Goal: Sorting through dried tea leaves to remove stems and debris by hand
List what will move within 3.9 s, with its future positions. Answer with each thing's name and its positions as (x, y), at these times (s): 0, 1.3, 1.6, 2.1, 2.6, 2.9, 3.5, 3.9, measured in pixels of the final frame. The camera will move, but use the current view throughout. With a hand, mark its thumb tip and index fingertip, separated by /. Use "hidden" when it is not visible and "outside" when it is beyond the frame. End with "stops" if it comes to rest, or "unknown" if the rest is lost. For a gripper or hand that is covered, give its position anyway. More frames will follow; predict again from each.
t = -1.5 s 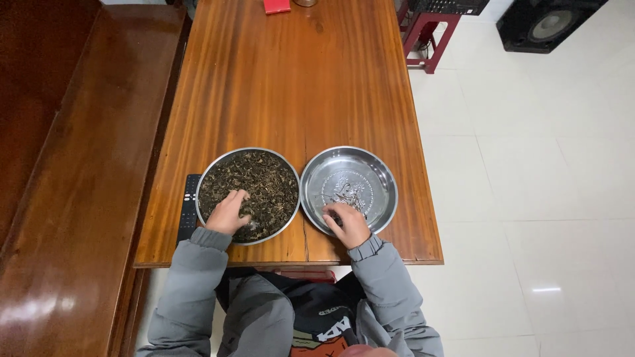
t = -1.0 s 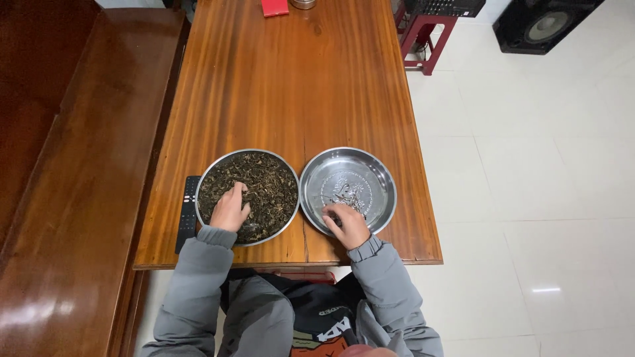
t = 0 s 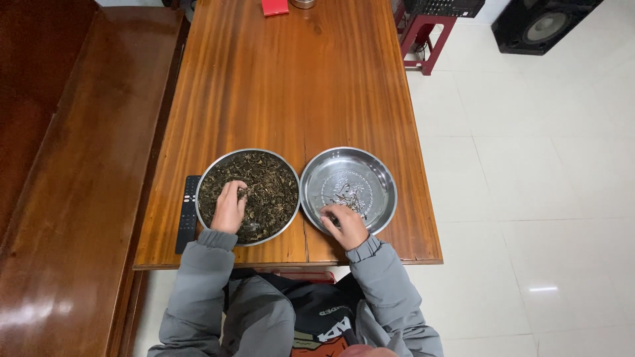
thin dried tea stem: hidden (255, 191) (266, 195) (263, 195) (309, 201) (336, 204) hidden hidden
left hand: (245, 198)/(244, 187) (255, 189)/(252, 187) (262, 193)/(257, 192) (261, 193)/(257, 192) (252, 194)/(249, 188) (253, 194)/(246, 187) (259, 198)/(255, 193) (259, 199)/(258, 194)
right hand: (322, 218)/(321, 212) (307, 216)/(307, 210) (273, 203)/(275, 199) (265, 202)/(268, 201) (321, 201)/(326, 205) (341, 207)/(346, 204) (266, 207)/(265, 197) (262, 205)/(262, 197)

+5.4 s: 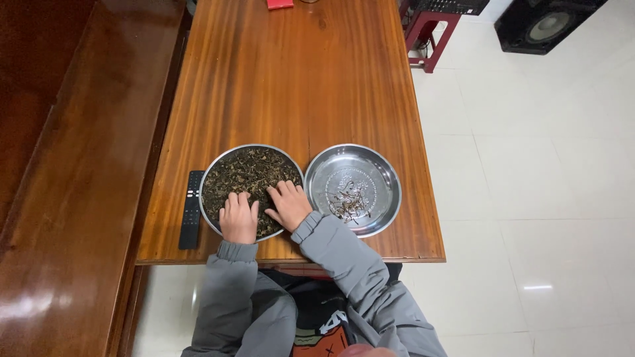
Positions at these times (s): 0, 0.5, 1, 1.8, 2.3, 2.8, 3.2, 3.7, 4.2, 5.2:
thin dried tea stem: hidden hidden hidden hidden (271, 199) (278, 201) (324, 191) (339, 203) hidden hidden
left hand: (258, 204)/(247, 196) (259, 206)/(253, 197) (258, 209)/(256, 201) (263, 203)/(258, 204) (271, 204)/(269, 204) (277, 204)/(275, 203) (250, 194)/(253, 184) (249, 199)/(246, 185) (254, 192)/(248, 191) (254, 206)/(247, 193)
right hand: (266, 210)/(269, 189) (265, 204)/(267, 194) (263, 208)/(265, 196) (270, 211)/(270, 197) (271, 201)/(275, 203) (278, 199)/(283, 203) (325, 192)/(330, 198) (340, 207)/(349, 213) (317, 202)/(327, 202) (266, 193)/(262, 175)

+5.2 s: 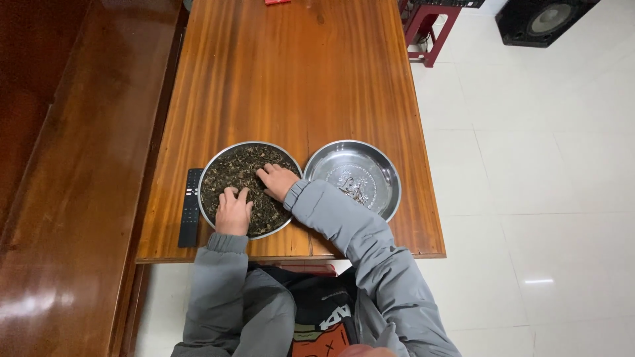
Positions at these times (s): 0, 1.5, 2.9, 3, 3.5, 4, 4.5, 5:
thin dried tea stem: hidden hidden (264, 185) (264, 185) (266, 186) (268, 179) (269, 183) (309, 192)
left hand: (252, 203)/(246, 190) (255, 200)/(250, 197) (267, 188)/(265, 182) (267, 188)/(264, 183) (269, 193)/(265, 191) (273, 205)/(262, 194) (272, 204)/(261, 190) (266, 202)/(262, 192)
right hand: (265, 190)/(260, 172) (270, 178)/(271, 172) (267, 186)/(269, 183) (267, 186)/(269, 183) (267, 186)/(269, 183) (269, 178)/(271, 177) (271, 182)/(271, 181) (306, 192)/(310, 192)

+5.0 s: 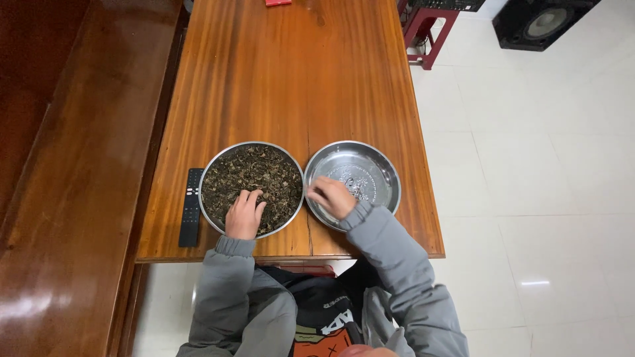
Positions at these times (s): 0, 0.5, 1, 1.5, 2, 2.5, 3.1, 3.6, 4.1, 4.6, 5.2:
thin dried tea stem: (308, 193) (348, 205) hidden hidden hidden hidden hidden hidden hidden hidden hidden
left hand: (265, 203)/(261, 194) (260, 199)/(257, 189) (257, 185)/(256, 181) (259, 203)/(246, 192) (261, 206)/(257, 194) (257, 197)/(256, 192) (253, 194)/(255, 192) (255, 199)/(256, 192) (196, 219)/(188, 200) (200, 218)/(196, 201) (200, 216)/(195, 202)
right hand: (305, 193)/(309, 193) (349, 208)/(352, 204) (344, 213)/(345, 212) (417, 293)/(380, 296) (430, 324)/(375, 349) (396, 278)/(367, 290) (274, 203)/(275, 184) (274, 200)/(272, 187) (271, 206)/(271, 191) stops

